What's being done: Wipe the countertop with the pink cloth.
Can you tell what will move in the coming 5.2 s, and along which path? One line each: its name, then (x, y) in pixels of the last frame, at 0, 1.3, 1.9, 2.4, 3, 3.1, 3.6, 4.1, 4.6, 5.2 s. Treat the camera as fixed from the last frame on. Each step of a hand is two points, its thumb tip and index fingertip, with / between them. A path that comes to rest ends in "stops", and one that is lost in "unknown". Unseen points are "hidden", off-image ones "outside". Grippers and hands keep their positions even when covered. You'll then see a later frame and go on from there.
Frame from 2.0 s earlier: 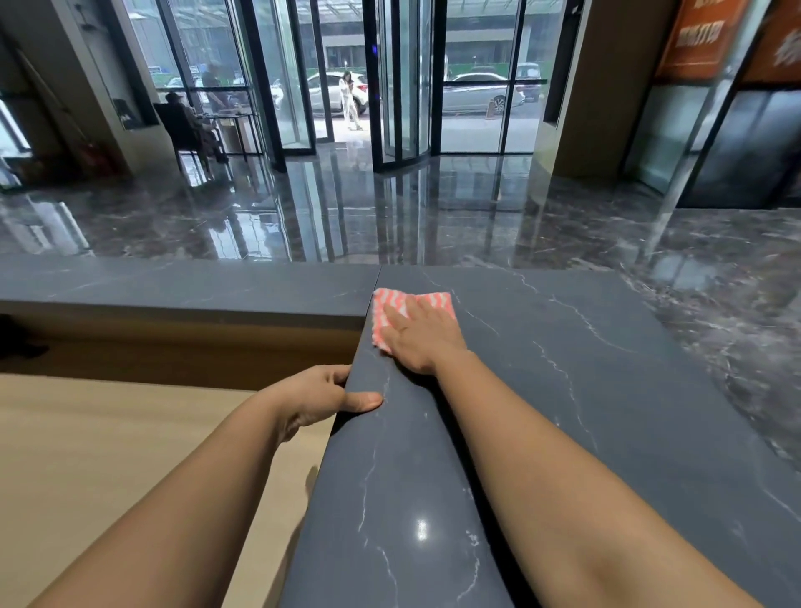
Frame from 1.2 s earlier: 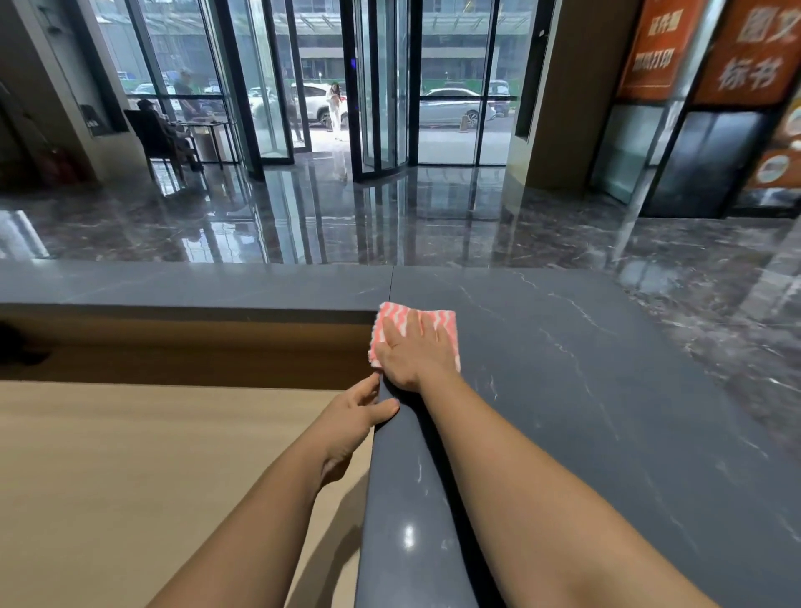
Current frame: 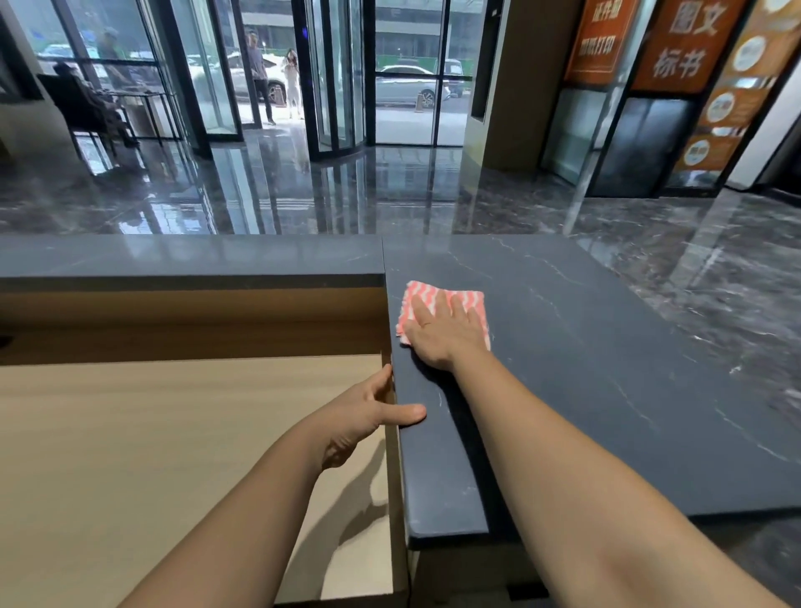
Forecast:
pink and white striped cloth: (444, 315) (458, 339) (496, 346) (536, 356) (430, 378) (467, 375) (580, 376) (442, 411) (532, 409) (562, 419)
left hand: (428, 416)/(426, 368) (424, 428)/(421, 379) (415, 439)/(425, 390) (415, 437)/(422, 391) (409, 475)/(411, 405) (408, 475)/(389, 399) (416, 497)/(374, 414) (411, 502)/(404, 422) (419, 494)/(403, 441) (390, 511)/(403, 514)
right hand: (412, 317)/(417, 291) (427, 345)/(433, 312) (468, 353)/(473, 321) (505, 360)/(512, 328) (397, 390)/(399, 351) (437, 386)/(436, 348) (547, 389)/(546, 351) (402, 435)/(402, 382) (501, 427)/(494, 379) (526, 443)/(524, 387)

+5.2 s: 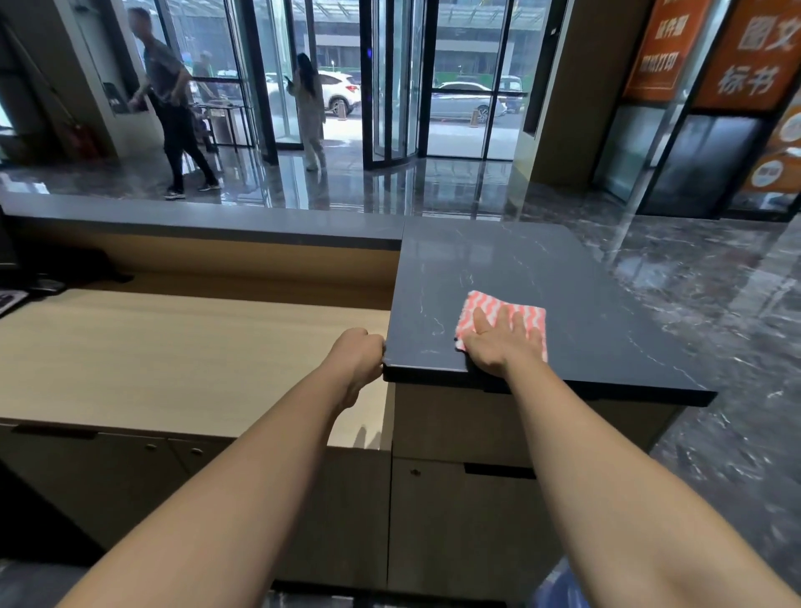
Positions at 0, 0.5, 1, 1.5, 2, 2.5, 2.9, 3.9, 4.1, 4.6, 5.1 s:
pink and white striped cloth: (502, 325) (410, 340) (586, 347) (452, 348) (412, 354) (405, 328) (407, 291) (413, 257) (413, 267) (406, 318) (397, 358)
left hand: (374, 352)/(382, 355) (364, 303)/(378, 330) (373, 301)/(390, 335) (373, 300)/(384, 330) (367, 299)/(389, 336) (368, 291)/(392, 317) (373, 259)/(407, 290) (386, 218)/(409, 246) (385, 230)/(407, 259) (381, 267)/(418, 308) (386, 351)/(385, 334)
right hand: (473, 335)/(481, 305) (378, 347)/(383, 318) (559, 355)/(559, 329) (422, 362)/(423, 324) (388, 361)/(385, 336) (382, 329)/(387, 306) (390, 291)/(393, 278) (396, 258)/(402, 242) (393, 270)/(398, 254) (380, 322)/(385, 304) (395, 370)/(387, 337)

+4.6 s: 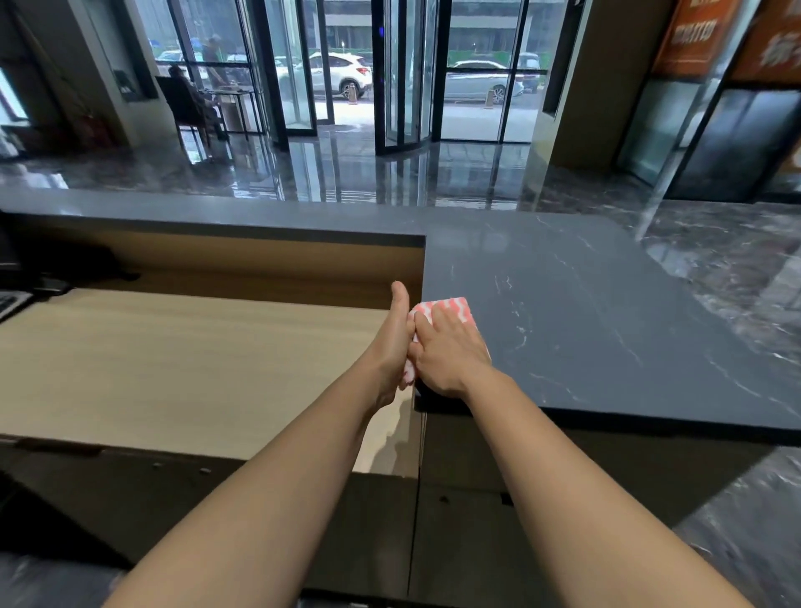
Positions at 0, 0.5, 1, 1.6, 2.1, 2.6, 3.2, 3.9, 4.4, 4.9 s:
pink and white striped cloth: (438, 330) (431, 383) (542, 384) (759, 404) (679, 395) (488, 381) (470, 377) (745, 402) outside outside
left hand: (414, 276)/(453, 320) (420, 377)/(416, 354) (541, 395)/(539, 371) (763, 414)/(738, 394) (685, 408)/(679, 384) (484, 393)/(498, 364) (464, 382)/(471, 361) (740, 418)/(732, 410) outside outside
right hand: (409, 335)/(413, 313) (430, 397)/(419, 356) (548, 419)/(533, 384) (773, 435)/(736, 378) (684, 423)/(666, 370) (495, 400)/(489, 369) (479, 403)/(463, 362) (753, 433)/(731, 412) outside outside

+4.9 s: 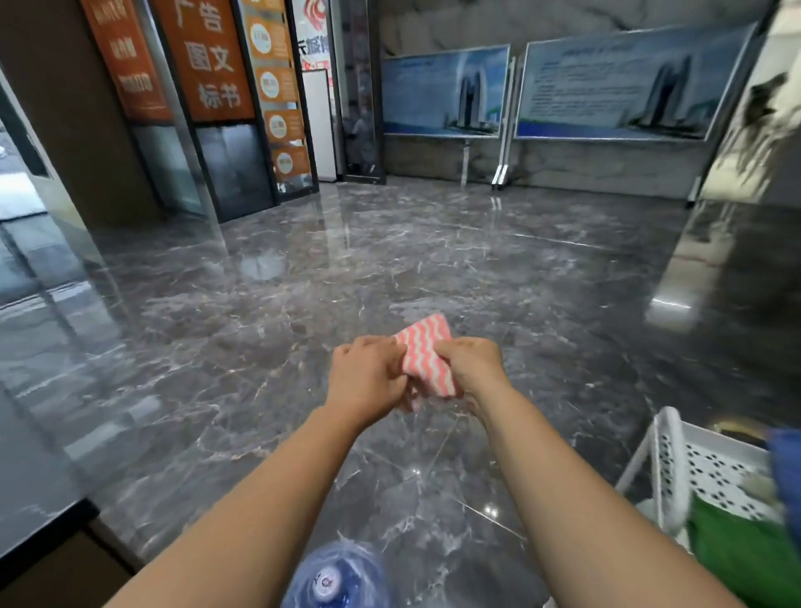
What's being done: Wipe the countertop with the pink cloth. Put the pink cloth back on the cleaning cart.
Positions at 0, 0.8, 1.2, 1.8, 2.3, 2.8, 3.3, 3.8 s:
pink and white striped cloth: (424, 356) (564, 362) (664, 374) (670, 426) (670, 436) (663, 438) (672, 436) (650, 454)
left hand: (403, 374)/(401, 369) (566, 347)/(569, 351) (631, 348)/(641, 352) (631, 445)/(639, 446) (639, 466)/(643, 465) (638, 410)/(656, 437) (664, 407)/(699, 451) (636, 385)/(592, 380)
right hand: (430, 350)/(434, 349) (566, 338)/(571, 350) (702, 360)/(699, 376) (692, 462)/(702, 471) (684, 467)/(680, 467) (704, 423)/(685, 428) (687, 404)/(639, 418) (640, 395)/(656, 393)

